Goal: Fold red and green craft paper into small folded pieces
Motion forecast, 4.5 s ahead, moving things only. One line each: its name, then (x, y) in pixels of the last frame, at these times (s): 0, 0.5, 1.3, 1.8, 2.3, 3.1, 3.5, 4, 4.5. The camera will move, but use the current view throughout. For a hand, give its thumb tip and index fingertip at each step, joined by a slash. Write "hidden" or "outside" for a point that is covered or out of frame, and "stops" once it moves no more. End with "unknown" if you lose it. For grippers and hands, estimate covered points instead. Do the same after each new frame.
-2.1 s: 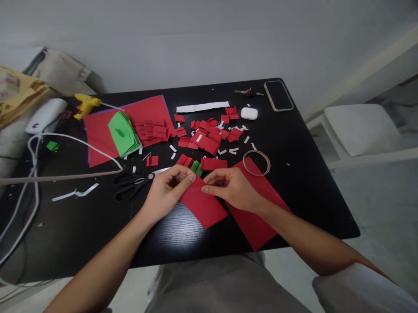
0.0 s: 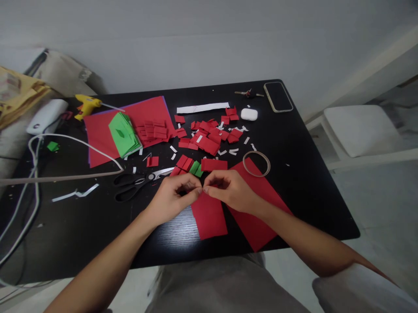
creased red paper strip: (210, 214) (201, 208) (215, 206) (210, 202) (211, 207) (202, 194) (200, 190) (200, 192) (200, 198)
left hand: (202, 189)/(200, 193) (196, 183)/(193, 188) (193, 184)/(192, 188) (193, 181)/(198, 169) (194, 177)/(192, 177) (188, 170)/(185, 172) (191, 174)/(189, 173) stops
right hand: (204, 190)/(204, 191) (213, 178)/(215, 179) (205, 181)/(208, 183) (207, 173)/(208, 176) (215, 156)/(203, 168) (209, 173)/(210, 166) (211, 173)/(213, 169) (209, 173)/(208, 167) (211, 171)/(206, 166)

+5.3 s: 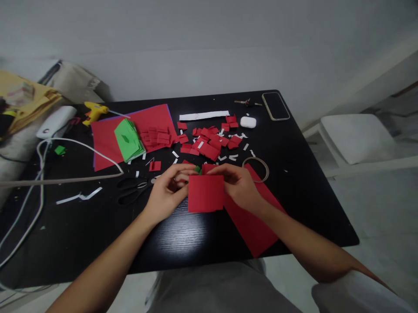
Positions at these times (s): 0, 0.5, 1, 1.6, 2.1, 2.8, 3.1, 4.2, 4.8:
creased red paper strip: (206, 193) (202, 188) (186, 174) (200, 187) (202, 195) (204, 196) (204, 206) (196, 210) (195, 209)
left hand: (196, 185)/(194, 169) (189, 182)/(189, 180) (174, 173)/(166, 174) (186, 180)/(185, 176) (194, 183)/(193, 170) (194, 179)/(193, 174) (190, 177)/(193, 177) (199, 183)/(198, 188) (200, 183)/(200, 185)
right hand: (209, 182)/(208, 176) (211, 180)/(212, 170) (220, 174)/(214, 159) (218, 171)/(212, 169) (217, 176)/(205, 170) (211, 176)/(211, 174) (217, 173)/(211, 176) (204, 185)/(207, 187) (202, 196)/(205, 187)

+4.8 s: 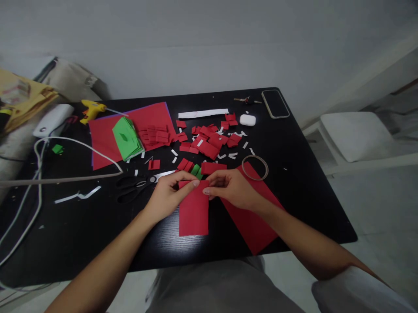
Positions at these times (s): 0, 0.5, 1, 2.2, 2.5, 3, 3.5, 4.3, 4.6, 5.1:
creased red paper strip: (194, 208) (194, 214) (186, 214) (190, 216) (192, 214) (202, 216) (201, 217) (207, 211) (207, 216) (212, 217)
left hand: (200, 182)/(199, 184) (201, 186)/(202, 189) (196, 185)/(196, 189) (200, 187)/(199, 192) (200, 184)/(199, 189) (198, 190)/(196, 193) (199, 191)/(197, 195) (196, 186)/(194, 191) (200, 189)/(198, 193) (201, 194)/(200, 196)
right hand: (201, 194)/(204, 185) (204, 187)/(205, 187) (209, 188)/(213, 188) (207, 189)/(210, 189) (203, 187)/(207, 188) (201, 193)/(204, 195) (200, 194)/(204, 196) (204, 188)/(208, 189) (201, 193)/(202, 195) (203, 195)/(203, 196)

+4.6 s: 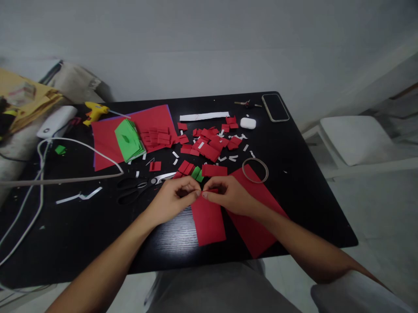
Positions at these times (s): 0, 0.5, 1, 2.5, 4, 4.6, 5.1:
creased red paper strip: (208, 218) (212, 219) (216, 216) (218, 212) (212, 210) (212, 210) (202, 193)
left hand: (201, 191)/(199, 195) (202, 196)/(200, 198) (198, 194)/(197, 197) (194, 185)/(192, 188) (197, 188)/(203, 177) (198, 188)/(202, 179) (193, 176)/(190, 179)
right hand: (202, 195)/(202, 197) (204, 197)/(203, 198) (207, 193)/(207, 194) (210, 186)/(211, 187) (207, 182)/(208, 181) (208, 178)/(207, 182) (213, 171)/(210, 171)

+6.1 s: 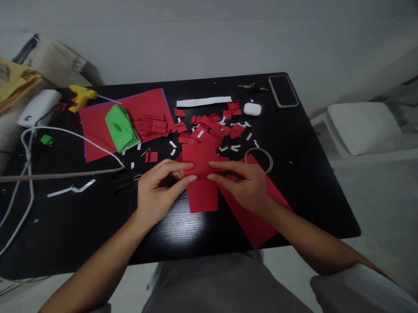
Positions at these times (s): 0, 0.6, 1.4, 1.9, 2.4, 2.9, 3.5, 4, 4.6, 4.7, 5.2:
creased red paper strip: (201, 176) (204, 183) (195, 215) (194, 211) (197, 204) (199, 196) (196, 194) stops
left hand: (195, 178)/(193, 165) (195, 178)/(195, 171) (196, 177)/(193, 183) (196, 173)/(192, 180) (201, 177)/(196, 168) (198, 172)/(193, 167) (202, 182)/(198, 176) (201, 181)/(201, 180) (200, 180)/(199, 181) (199, 179)/(198, 181) (199, 178)/(195, 180)
right hand: (208, 177)/(208, 165) (211, 176)/(210, 173) (209, 181)/(211, 183) (206, 176)/(209, 179) (204, 176)/(210, 182) (206, 173)/(213, 178) (206, 177)/(208, 172) (204, 176)/(205, 176) (208, 170)/(206, 174) stops

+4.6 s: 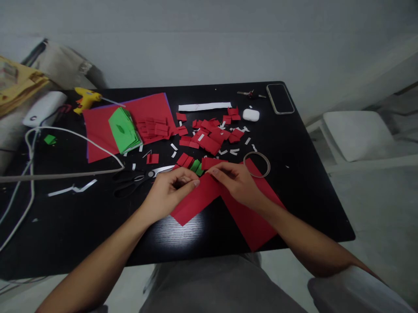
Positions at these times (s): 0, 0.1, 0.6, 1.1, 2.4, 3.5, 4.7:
creased red paper strip: (196, 198) (196, 198) (194, 198) (198, 203) (210, 226) (208, 225) (200, 215)
left hand: (200, 181)/(199, 183) (199, 181)/(198, 183) (199, 180)/(195, 182) (198, 183)/(194, 186) (196, 195)/(194, 201) (195, 194)/(193, 200) (186, 181)/(184, 189)
right hand: (208, 172)/(206, 176) (207, 173)/(206, 176) (205, 177)/(208, 177) (205, 179)/(206, 182) (201, 196)/(202, 197) (202, 196)/(203, 197) (214, 188)/(202, 179)

